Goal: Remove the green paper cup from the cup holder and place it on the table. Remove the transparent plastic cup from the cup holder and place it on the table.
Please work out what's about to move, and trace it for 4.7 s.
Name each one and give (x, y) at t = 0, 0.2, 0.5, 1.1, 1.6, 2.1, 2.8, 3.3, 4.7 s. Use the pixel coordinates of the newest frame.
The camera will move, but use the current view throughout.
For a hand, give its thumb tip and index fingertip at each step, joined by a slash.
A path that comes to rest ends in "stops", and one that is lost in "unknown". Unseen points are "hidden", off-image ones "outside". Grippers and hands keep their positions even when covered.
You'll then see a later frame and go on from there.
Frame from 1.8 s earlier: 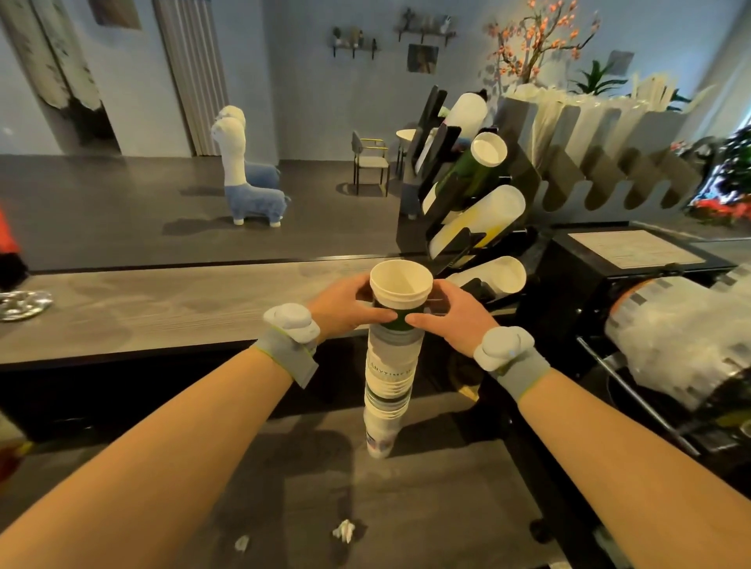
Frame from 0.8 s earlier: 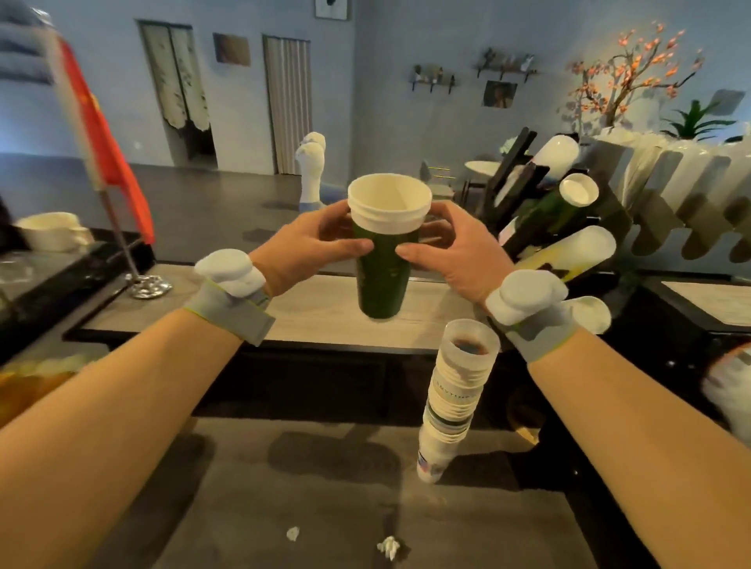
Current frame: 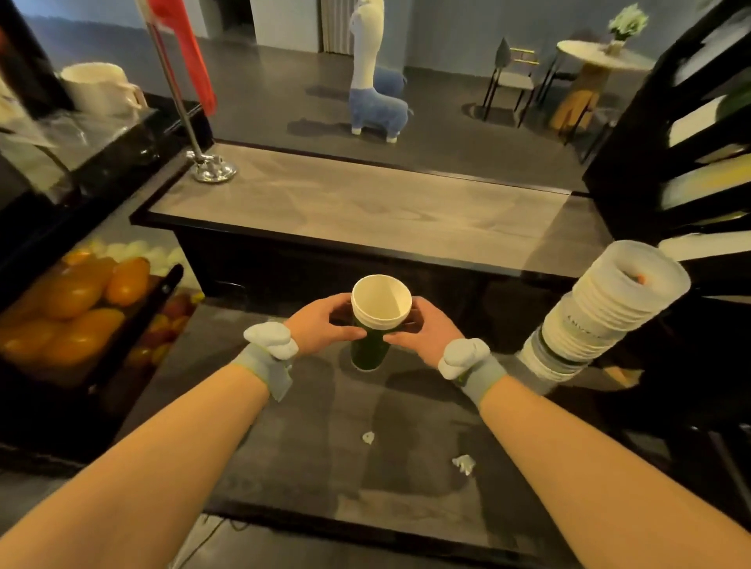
short stack of green paper cups: (375, 321) (361, 333) (347, 336) (363, 338) stops
clear plastic cups with blue print: (622, 293) (622, 293) (622, 293) (622, 293) (622, 293) (622, 293) (666, 277) outside (433, 354)
left hand: (368, 333)/(366, 299) (354, 347)/(344, 314) (338, 354)/(332, 322) (344, 352)/(319, 299) (516, 333)/(501, 298) (625, 310)/(593, 254) (668, 285)/(644, 240) outside/(700, 126) (421, 372)/(413, 338)
right hand: (381, 338)/(394, 305) (370, 351)/(381, 322) (353, 355)/(366, 325) (377, 359)/(391, 329) (527, 384)/(532, 361) (655, 312)/(701, 278) (670, 293)/(686, 254) outside (432, 372)/(443, 345)

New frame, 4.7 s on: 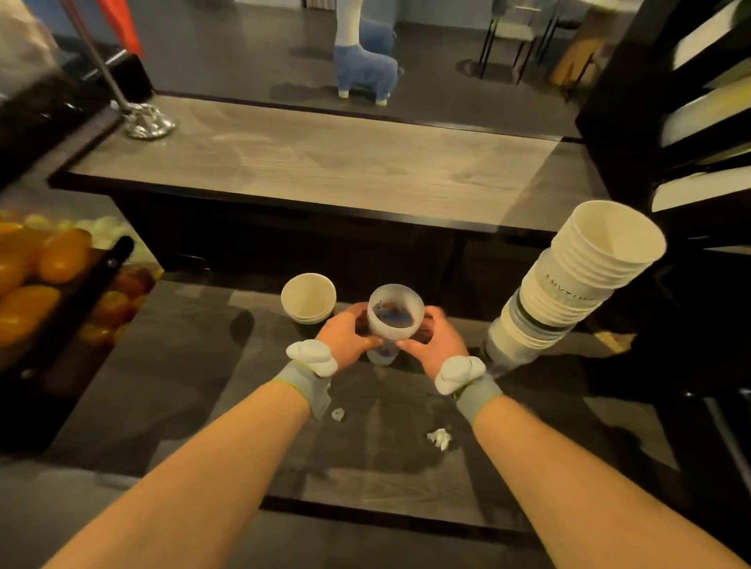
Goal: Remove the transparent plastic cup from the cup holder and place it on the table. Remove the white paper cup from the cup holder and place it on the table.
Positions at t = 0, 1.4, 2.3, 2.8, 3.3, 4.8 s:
stack of white paper cups with lettering: (587, 264) (587, 264) (600, 254) (622, 249) (698, 76) (211, 321)
left hand: (386, 343)/(380, 307) (509, 316)/(492, 301) (586, 273)/(572, 229) (609, 268)/(592, 216) (670, 103)/(627, 40) (219, 345)/(215, 309)
right hand: (398, 343)/(412, 314) (563, 378)/(575, 359) (604, 277)/(634, 239) (621, 271)/(654, 233) (719, 83)/outside (228, 347)/(257, 320)

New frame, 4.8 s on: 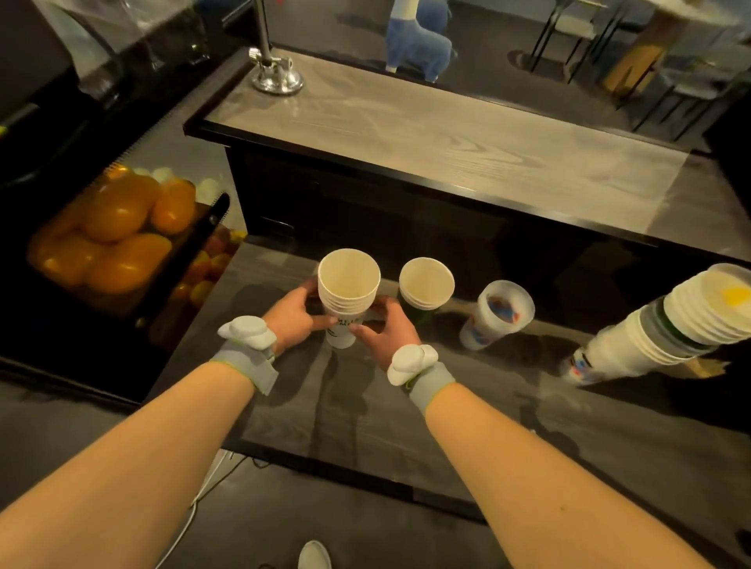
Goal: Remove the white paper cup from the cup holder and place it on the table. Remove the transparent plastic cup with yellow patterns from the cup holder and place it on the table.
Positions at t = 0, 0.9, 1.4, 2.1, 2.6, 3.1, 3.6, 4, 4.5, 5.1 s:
stack of white paper cups with lettering: (346, 297) (363, 297) stops
clear plastic cup with yellow pattern: (711, 305) (711, 305) (711, 305) (715, 299) outside (661, 272) (541, 358) (534, 377) (546, 379) (537, 385)
left hand: (338, 321)/(329, 282) (493, 383)/(484, 374) (702, 345)/(667, 294) (739, 318)/(730, 265) outside (733, 296)/(688, 220) (559, 390)/(550, 331) (546, 406)/(532, 358) (547, 401)/(558, 355) (637, 334)/(629, 301)
right hand: (349, 323)/(371, 299) (514, 386)/(525, 383) outside outside outside outside (568, 393)/(584, 347) (553, 409)/(567, 374) (569, 421)/(588, 380) (723, 376)/outside

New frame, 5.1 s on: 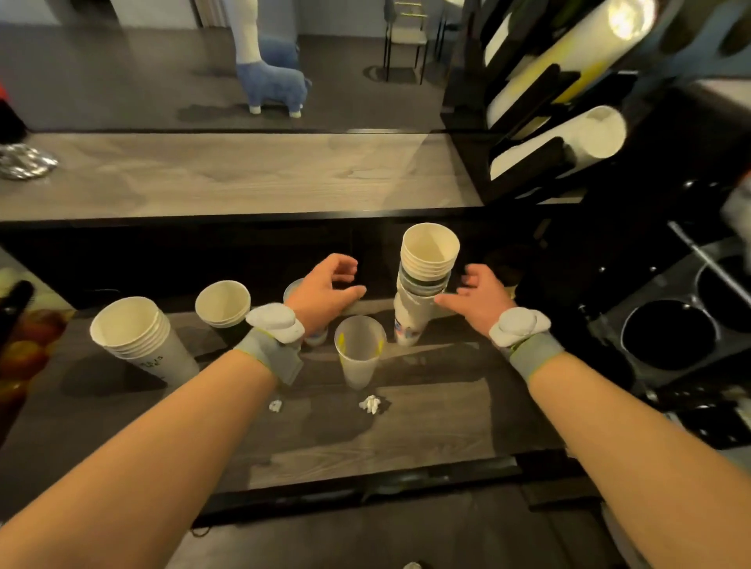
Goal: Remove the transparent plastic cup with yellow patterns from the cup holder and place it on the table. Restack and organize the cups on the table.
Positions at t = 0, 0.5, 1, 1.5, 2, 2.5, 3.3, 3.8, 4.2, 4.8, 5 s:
taller stack of green paper cups: (426, 260) (429, 256) (430, 248) (432, 241) (432, 164) (264, 217) (195, 267) (215, 293) stops
left hand: (361, 289)/(355, 265) (417, 280)/(405, 238) (418, 270)/(409, 230) (425, 259)/(410, 217) (418, 176)/(405, 142) (263, 227)/(251, 184) (196, 289)/(179, 252) (207, 312)/(197, 290) (201, 293)/(186, 259) (367, 267)/(360, 243) (407, 285)/(394, 249)
right hand: (434, 299)/(465, 267) (426, 284)/(455, 245) (427, 271)/(450, 238) (430, 261)/(455, 225) (432, 172)/(466, 136) (271, 216)/(303, 177) (205, 285)/(221, 243) (225, 310)/(238, 282) (234, 293)/(247, 261) (397, 231)/(412, 207) (428, 265)/(456, 229)

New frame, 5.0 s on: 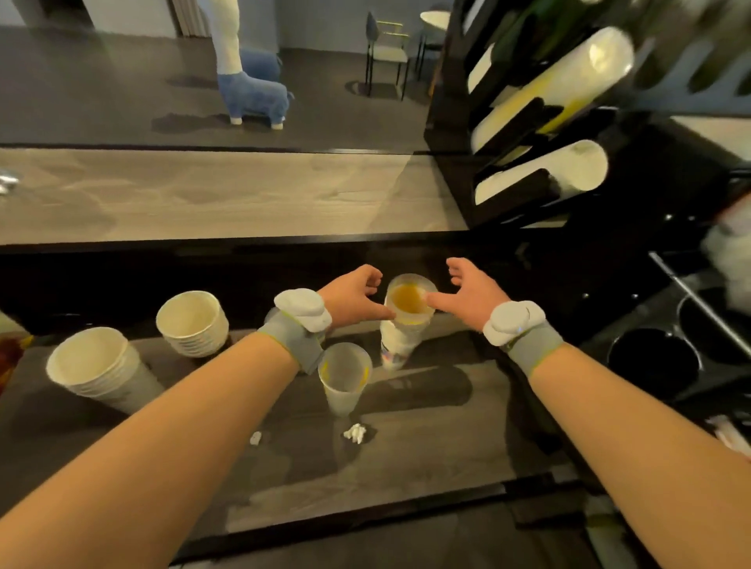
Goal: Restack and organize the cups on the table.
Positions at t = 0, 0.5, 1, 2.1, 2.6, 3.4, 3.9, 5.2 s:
stack of clear cups with yellow pattern: (408, 304) (411, 304) (414, 287) (348, 323) (347, 371) stops
stack of plain white paper cups: (400, 337) (400, 337) (400, 337) (400, 337) (400, 337) (400, 337) (406, 313) (407, 238)
left hand: (397, 315)/(383, 276) (406, 319)/(394, 291) (410, 299)/(403, 262) (341, 336)/(337, 291) (340, 391)/(340, 350) (380, 319)/(371, 290) (392, 330)/(387, 306) (395, 234)/(387, 207)
right hand: (418, 295)/(445, 256) (411, 321)/(427, 288) (414, 299)/(429, 265) (346, 335)/(365, 294) (349, 395)/(359, 357) (403, 340)/(437, 310) (403, 331)/(423, 305) (405, 234)/(426, 209)

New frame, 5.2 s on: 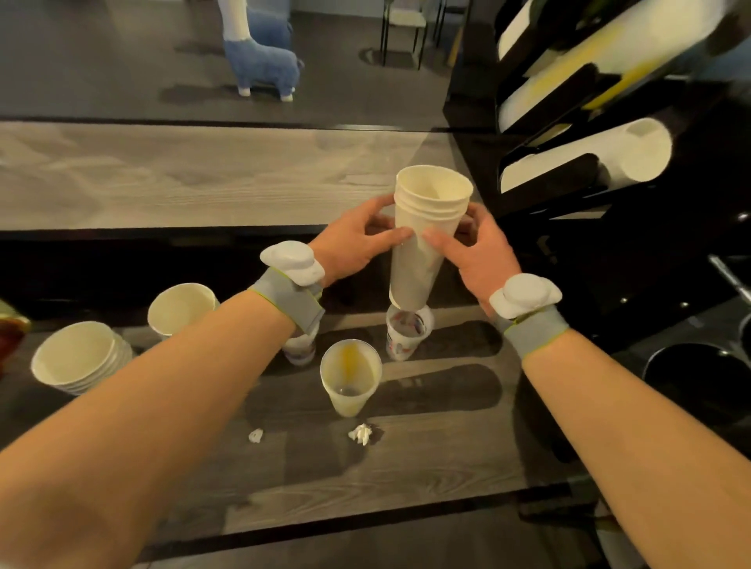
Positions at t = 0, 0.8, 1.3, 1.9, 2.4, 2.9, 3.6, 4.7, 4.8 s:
stack of plain white paper cups: (424, 235) (238, 255) (70, 281) outside (4, 329) (60, 355) (85, 350) stops
left hand: (411, 230)/(402, 197) (227, 220)/(232, 192) (63, 253)/(90, 211) outside outside (43, 373)/(33, 319) (71, 297)/(73, 274) (401, 310)/(385, 314) (400, 315)/(389, 316)
right hand: (422, 230)/(446, 201) (251, 219)/(297, 190) (86, 238)/(150, 207) outside (12, 347)/(42, 293) (44, 380)/(73, 344) (163, 297)/(179, 273) (418, 346)/(433, 304) (418, 346)/(430, 305)

